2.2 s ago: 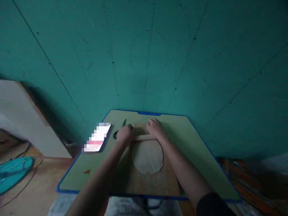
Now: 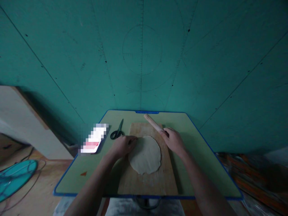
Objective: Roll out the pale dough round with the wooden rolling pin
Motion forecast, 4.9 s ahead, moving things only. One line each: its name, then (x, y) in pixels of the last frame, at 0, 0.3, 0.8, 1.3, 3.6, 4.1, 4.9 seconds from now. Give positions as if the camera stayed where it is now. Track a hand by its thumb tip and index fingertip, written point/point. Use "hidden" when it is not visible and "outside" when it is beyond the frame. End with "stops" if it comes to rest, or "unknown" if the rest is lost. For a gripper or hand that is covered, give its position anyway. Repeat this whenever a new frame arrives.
wooden rolling pin: (157, 127) (158, 127) (160, 126) (160, 127) (157, 129) (156, 129) (144, 153)
left hand: (134, 142)/(138, 141) (135, 143)/(138, 141) (139, 145)/(143, 141) (131, 135)/(133, 136) unknown
right hand: (160, 131)/(162, 136) (161, 131)/(163, 136) (163, 130)/(165, 136) (163, 130)/(163, 135) (160, 135)/(162, 136) (159, 135)/(162, 136) (145, 157)/(146, 156)

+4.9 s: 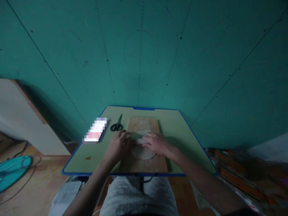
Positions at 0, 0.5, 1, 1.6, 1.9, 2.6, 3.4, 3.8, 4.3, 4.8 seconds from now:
wooden rolling pin: (141, 142) (142, 143) (141, 138) (141, 140) (142, 149) (134, 141) (140, 146) (139, 137) (139, 134) (142, 149)
left hand: (129, 137)/(131, 133) (137, 142)/(134, 134) (136, 132)/(131, 125) (137, 138)/(133, 131) (141, 164)/(136, 149) (130, 147)/(128, 141) (139, 140)/(139, 139) (136, 124)/(135, 126) (135, 120)/(134, 120) (140, 149)/(138, 144)
right hand: (142, 144)/(143, 144) (149, 135)/(148, 131) (150, 128)/(148, 128) (149, 129)/(150, 124) (150, 134)/(149, 127) (134, 120)/(131, 118) (149, 148)/(149, 136) (144, 131)/(146, 126) (145, 125)/(145, 121) (150, 155)/(150, 141)

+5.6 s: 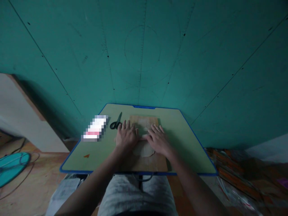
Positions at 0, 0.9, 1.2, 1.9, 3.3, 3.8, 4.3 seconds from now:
wooden rolling pin: (140, 137) (141, 140) (140, 153) (132, 138) (137, 131) (137, 130) (140, 140)
left hand: (136, 129)/(134, 124) (141, 140)/(135, 131) (142, 162)/(139, 147) (134, 134)/(128, 127) (134, 121)/(131, 120) (131, 118)/(129, 118) (141, 138)/(136, 129)
right hand: (146, 136)/(147, 130) (148, 137)/(148, 131) (150, 140)/(147, 134) (134, 118)/(132, 116) (143, 117)/(142, 118) (143, 114)/(142, 115) (148, 130)/(148, 124)

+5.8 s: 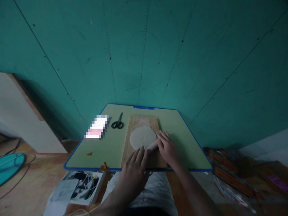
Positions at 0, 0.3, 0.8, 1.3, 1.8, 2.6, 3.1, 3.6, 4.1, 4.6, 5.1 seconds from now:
wooden rolling pin: (148, 149) (152, 153) (153, 154) (145, 147) (137, 143) (140, 137) (131, 131) (130, 130) (135, 133) (144, 151) (144, 144)
left hand: (144, 169)/(148, 151) (153, 180)/(152, 158) (158, 186)/(155, 162) (144, 159)/(143, 144) (133, 147)/(133, 139) (132, 151)/(135, 144) (125, 147)/(125, 141) (124, 147)/(125, 141) (128, 149)/(129, 143) (137, 156)/(140, 151) (124, 147)/(126, 143)
right hand: (159, 139)/(155, 133) (162, 145)/(159, 137) (163, 148)/(161, 139) (150, 133)/(148, 124) (138, 122)/(136, 118) (158, 130)/(156, 125) (146, 138)/(144, 133) (145, 151)/(143, 141) (147, 148)/(145, 141) (147, 140)/(143, 135) (138, 136)/(136, 129)

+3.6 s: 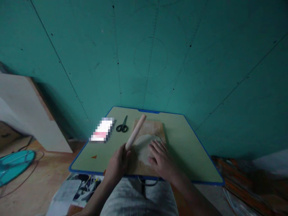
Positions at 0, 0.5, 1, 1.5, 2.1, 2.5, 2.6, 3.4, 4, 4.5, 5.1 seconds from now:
wooden rolling pin: (135, 134) (140, 138) (149, 157) (148, 150) (149, 150) (149, 150) (149, 147) (149, 148) (146, 138) (147, 144) (146, 136)
left hand: (128, 152)/(129, 145) (131, 154)/(132, 147) (141, 162)/(144, 157) (128, 152)/(130, 147) (131, 154)/(131, 146) (131, 154)/(133, 150) (131, 154)/(131, 147) (129, 153)/(133, 147) (133, 153)/(127, 137) (132, 172)/(126, 152) (105, 188)/(107, 168)
right hand: (149, 157)/(148, 146) (151, 154)/(149, 146) (152, 145)/(148, 140) (142, 141)/(141, 133) (145, 143)/(142, 140) (144, 144)/(142, 135) (142, 140)/(140, 132) (141, 143)/(142, 138) (140, 125)/(139, 127) (139, 139)/(141, 140) (140, 126)/(140, 128)

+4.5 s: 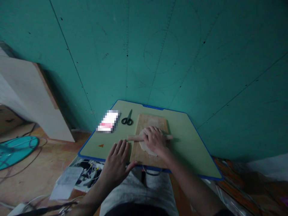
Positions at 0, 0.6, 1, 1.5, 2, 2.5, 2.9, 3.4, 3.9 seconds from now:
wooden rolling pin: (150, 138) (150, 130) (151, 135) (149, 135) (149, 128) (149, 133) (149, 124) (148, 129) (177, 124)
left hand: (136, 162)/(131, 144) (111, 174)/(113, 157) (152, 179)/(156, 163) (165, 178)/(159, 155) (162, 164)/(161, 154) (170, 172)/(164, 149) (170, 174)/(163, 149) (167, 171)/(163, 148) (161, 153)/(157, 138)
right hand: (144, 133)/(145, 134) (144, 120)/(144, 123) (142, 131)/(142, 129) (141, 131)/(142, 125) (142, 120)/(144, 121) (141, 132)/(143, 123) (145, 117)/(147, 117) (139, 128)/(143, 126) (180, 112)/(175, 118)

